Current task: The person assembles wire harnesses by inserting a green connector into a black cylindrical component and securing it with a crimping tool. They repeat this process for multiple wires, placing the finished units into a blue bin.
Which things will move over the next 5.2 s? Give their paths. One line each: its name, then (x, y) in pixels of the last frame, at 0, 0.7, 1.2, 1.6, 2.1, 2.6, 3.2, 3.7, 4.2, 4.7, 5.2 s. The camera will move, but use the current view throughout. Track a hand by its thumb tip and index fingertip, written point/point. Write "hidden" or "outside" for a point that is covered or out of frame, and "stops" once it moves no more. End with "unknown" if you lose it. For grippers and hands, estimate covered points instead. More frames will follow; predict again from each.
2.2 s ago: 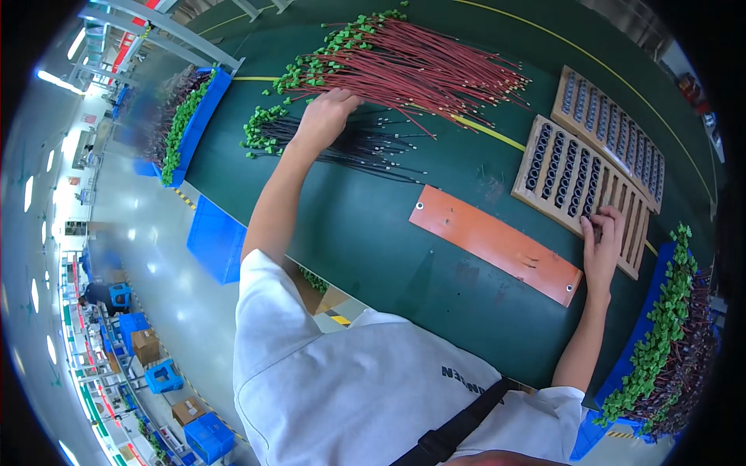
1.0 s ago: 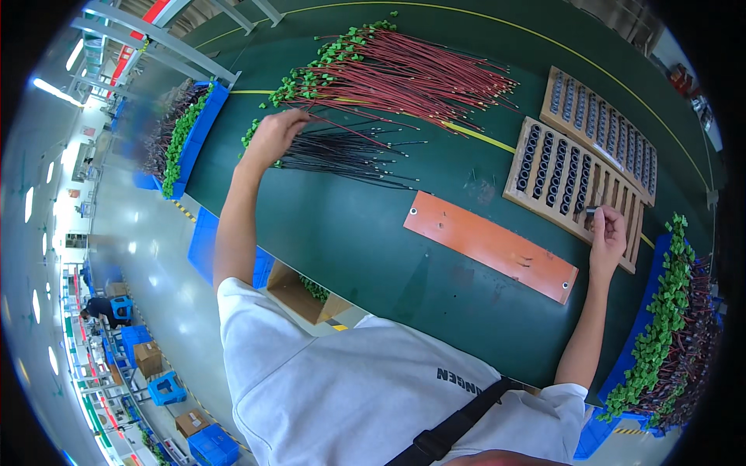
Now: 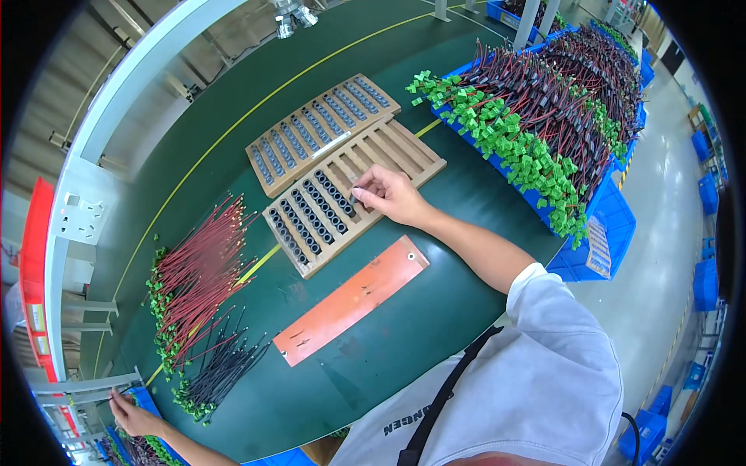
red and black wire pair with green connectors: hidden (349, 315) (351, 318) (344, 315) (353, 317) (351, 316) (357, 316) (357, 300) (364, 285) (348, 293) (347, 294)
black cylindrical ferrite core: (357, 193) hidden hidden (380, 244) (380, 246) (378, 257) (360, 313) (343, 319) (340, 307) stops
left hand: (113, 394)/(111, 391) (345, 326)/(349, 328) (349, 321)/(361, 324) (345, 319)/(351, 318) (353, 323)/(353, 320) (350, 322)/(355, 322) (346, 339)/(353, 338) (321, 356)/(321, 346) (310, 358)/(307, 346) (292, 344)/(289, 334) (299, 345)/(289, 334)
right hand: (355, 193)/(359, 187) (358, 294)/(346, 297) (363, 278)/(350, 279) (385, 230)/(363, 228) (385, 231)/(365, 232) (375, 257)/(362, 256) (357, 319)/(351, 323) (337, 337)/(331, 339) (334, 317)/(327, 320) (331, 312)/(324, 311) (329, 311)/(323, 311)

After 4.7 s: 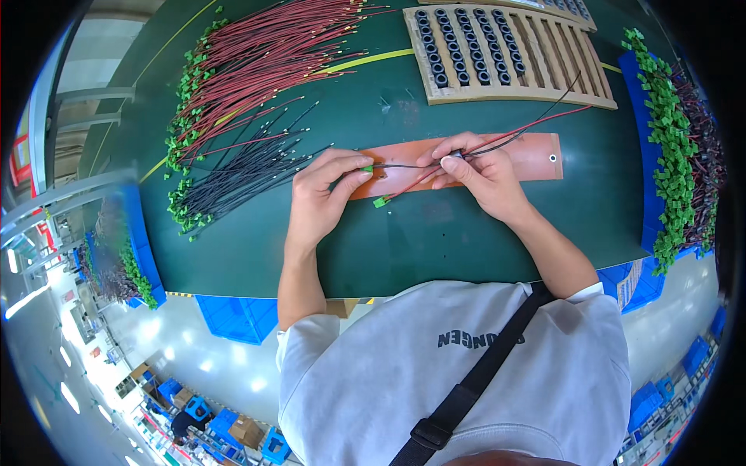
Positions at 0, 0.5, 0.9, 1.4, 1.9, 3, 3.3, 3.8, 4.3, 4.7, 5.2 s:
red and black wire pair with green connectors: (476, 150) (471, 151) (471, 153) (475, 153) (478, 152) (410, 141) (399, 145) (390, 135) (391, 123) (393, 132) (393, 131)
black cylindrical ferrite core: (456, 155) (452, 154) (453, 155) (447, 158) (450, 158) (437, 172) (433, 174) (430, 171) stops
left hand: (365, 173)/(368, 158) (371, 177)/(367, 159) (371, 190)/(372, 174) (364, 179)/(370, 171) (371, 179)/(371, 167) (412, 186)/(436, 158) (331, 131)/(342, 99) (367, 199)/(367, 188) (390, 171)/(384, 168) (391, 184)/(385, 181) (394, 184)/(388, 183)
right hand: (445, 160)/(433, 154) (441, 157)/(430, 153) (442, 160)/(431, 155) (444, 164)/(433, 149) (443, 167)/(431, 156) (419, 185)/(419, 170) (422, 185)/(425, 179) (421, 157)/(423, 163) (422, 150)/(425, 162) (421, 149)/(423, 158) (420, 154)/(420, 155)

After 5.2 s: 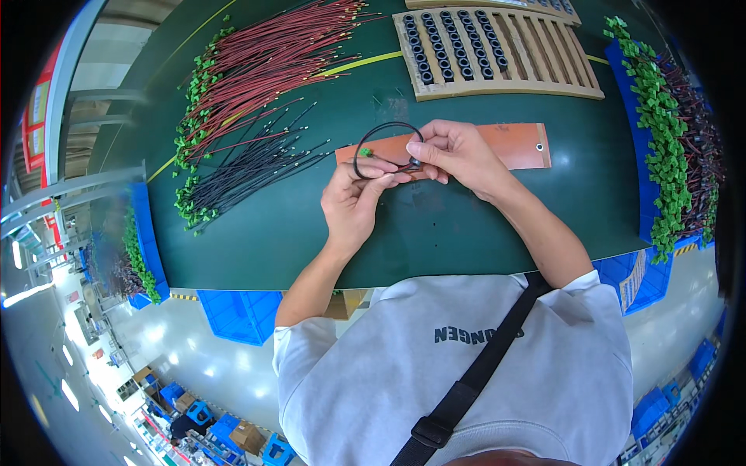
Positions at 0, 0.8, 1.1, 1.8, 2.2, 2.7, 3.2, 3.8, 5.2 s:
red and black wire pair with green connectors: (384, 126) (386, 135) (391, 138) (414, 163) (449, 152) (441, 159) (443, 158) (445, 169) (444, 163)
left hand: (386, 176)/(380, 174) (383, 178)/(374, 180) (400, 185)/(395, 187) (426, 168)/(424, 149) (463, 154)/(467, 157) (461, 158)/(465, 156) (462, 158)/(467, 155) (469, 167)/(472, 162) (465, 163)/(472, 163)
right hand: (409, 146)/(411, 148) (411, 141)/(417, 150) (408, 145)/(415, 146) (467, 140)/(463, 132) (496, 139)/(493, 138) (497, 136)/(488, 131) (492, 136)/(478, 131) (534, 115)/(504, 124) (483, 144)/(473, 156)

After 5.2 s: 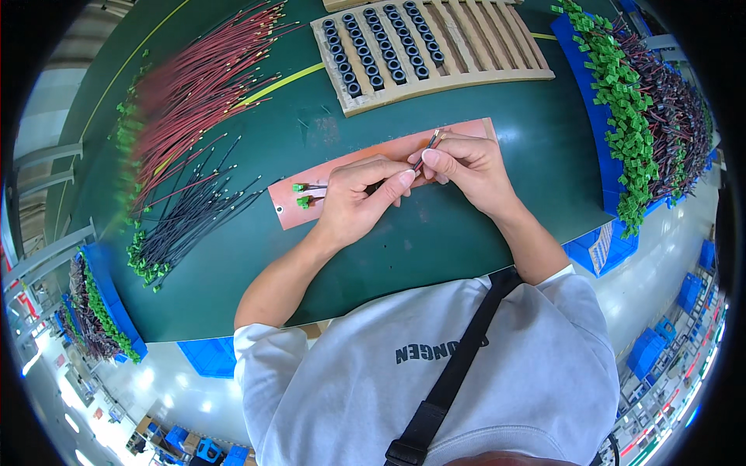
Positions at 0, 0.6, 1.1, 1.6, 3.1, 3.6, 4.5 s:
red and black wire pair with green connectors: (385, 182) (384, 174) (383, 172) (384, 174) (395, 167) (404, 165) (406, 164)
black cylindrical ferrite core: hidden hidden (378, 174) (378, 178) (395, 167) (410, 164) (411, 162)
left hand: (408, 178)/(415, 176) (399, 165)/(406, 154) (366, 183)/(364, 171) (363, 194)/(370, 179) (407, 168)/(399, 140) (412, 167)/(412, 154) (417, 166)/(413, 155)
right hand: (424, 154)/(416, 167) (432, 148)/(435, 152) (440, 148)/(450, 149) (439, 149)/(453, 151) (436, 148)/(449, 153) (453, 144)/(465, 151) (437, 150)/(447, 150)

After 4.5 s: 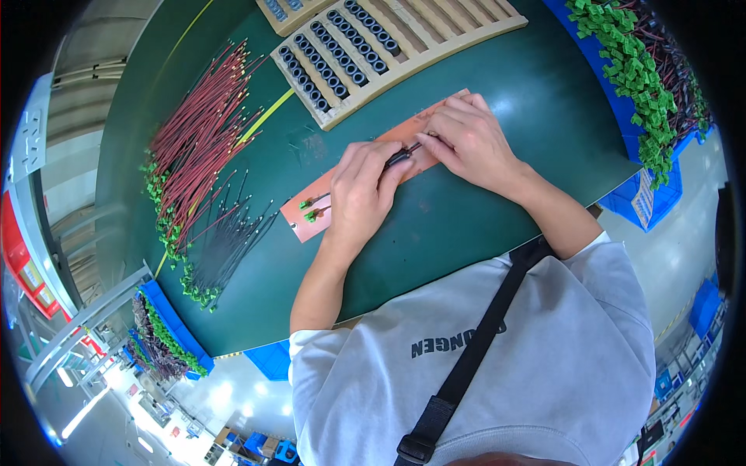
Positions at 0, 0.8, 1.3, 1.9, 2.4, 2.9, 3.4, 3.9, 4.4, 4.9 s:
red and black wire pair with green connectors: (394, 160) (390, 160) (392, 157) (413, 153) (405, 151) (397, 168) (396, 164) (393, 166) (396, 170) (384, 169)
black cylindrical ferrite core: (397, 157) (397, 156) (398, 155) hidden hidden (390, 171) (392, 168) (389, 169) (392, 173) (373, 172)
left hand: (405, 159)/(396, 150) (401, 161)/(383, 137) (402, 158)/(395, 131) (443, 126)/(441, 137) (421, 131)/(415, 120) (406, 181)/(404, 157) (401, 181)/(402, 154) (390, 179)/(398, 145) (392, 179)/(401, 158) (386, 181)/(389, 162)
right hand: (424, 137)/(434, 134) (448, 108)/(462, 114) (449, 106)/(462, 112) (450, 110)/(466, 117) (447, 109)/(458, 113) (450, 129)/(464, 125) (451, 114)/(463, 120) (448, 111)/(456, 121) (442, 117)/(450, 122) (440, 153)/(450, 148)

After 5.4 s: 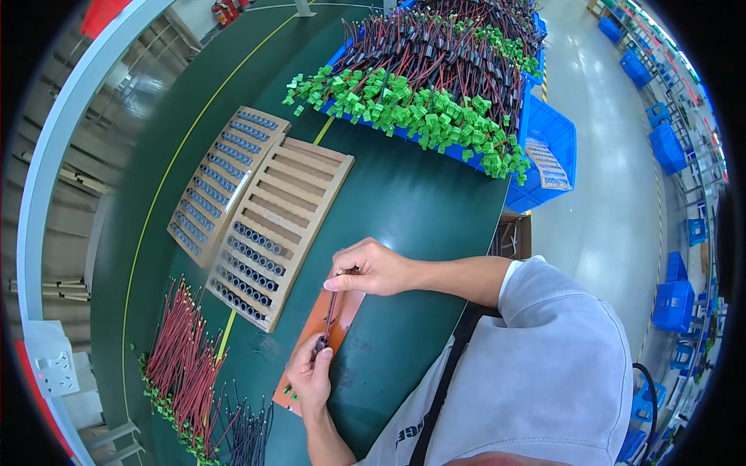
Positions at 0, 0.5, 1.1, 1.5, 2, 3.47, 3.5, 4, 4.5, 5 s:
red and black wire pair with green connectors: (324, 338) (305, 344) (328, 355) (373, 281) (526, 111) (459, 84) (459, 84) (458, 87) hidden hidden
black cylindrical ferrite core: (321, 345) (304, 350) (331, 358) (386, 278) (529, 93) (469, 65) (468, 66) (467, 69) hidden hidden
left hand: (328, 347)/(321, 335) (312, 348)/(304, 338) (338, 360)/(324, 348) (381, 366)/(383, 344) (395, 343)/(394, 329) (399, 342)/(398, 335) (399, 342)/(398, 335) (399, 342)/(398, 335) (404, 341)/(403, 333) (351, 391)/(344, 387)
right hand: (329, 289)/(343, 286) (326, 322)/(318, 318) (334, 345)/(327, 346) (388, 246)/(377, 267) (528, 76)/(522, 88) (462, 70)/(461, 56) (463, 74)/(460, 58) (463, 75)/(467, 60) (458, 83)/(457, 75) (286, 238)/(284, 223)

